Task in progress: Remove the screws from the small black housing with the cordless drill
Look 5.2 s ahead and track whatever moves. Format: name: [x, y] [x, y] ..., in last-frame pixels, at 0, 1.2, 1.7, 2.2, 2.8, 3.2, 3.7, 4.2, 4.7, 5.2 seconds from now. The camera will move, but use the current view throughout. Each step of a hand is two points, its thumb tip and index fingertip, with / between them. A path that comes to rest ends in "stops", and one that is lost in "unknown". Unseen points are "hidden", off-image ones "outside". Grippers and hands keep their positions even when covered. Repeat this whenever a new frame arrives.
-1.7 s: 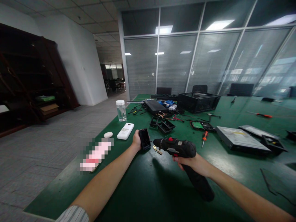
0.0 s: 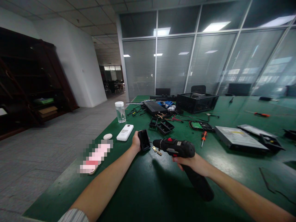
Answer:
right hand: [174, 160]/[182, 168] [174, 160]/[181, 168] [174, 160]/[179, 166] [175, 159]/[174, 164] [174, 159]/[177, 166] stops

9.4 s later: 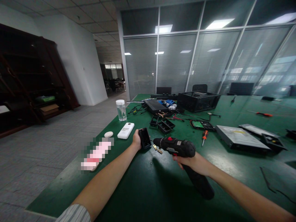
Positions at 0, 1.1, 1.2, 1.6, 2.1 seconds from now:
right hand: [174, 159]/[183, 168] [175, 157]/[176, 163] stops

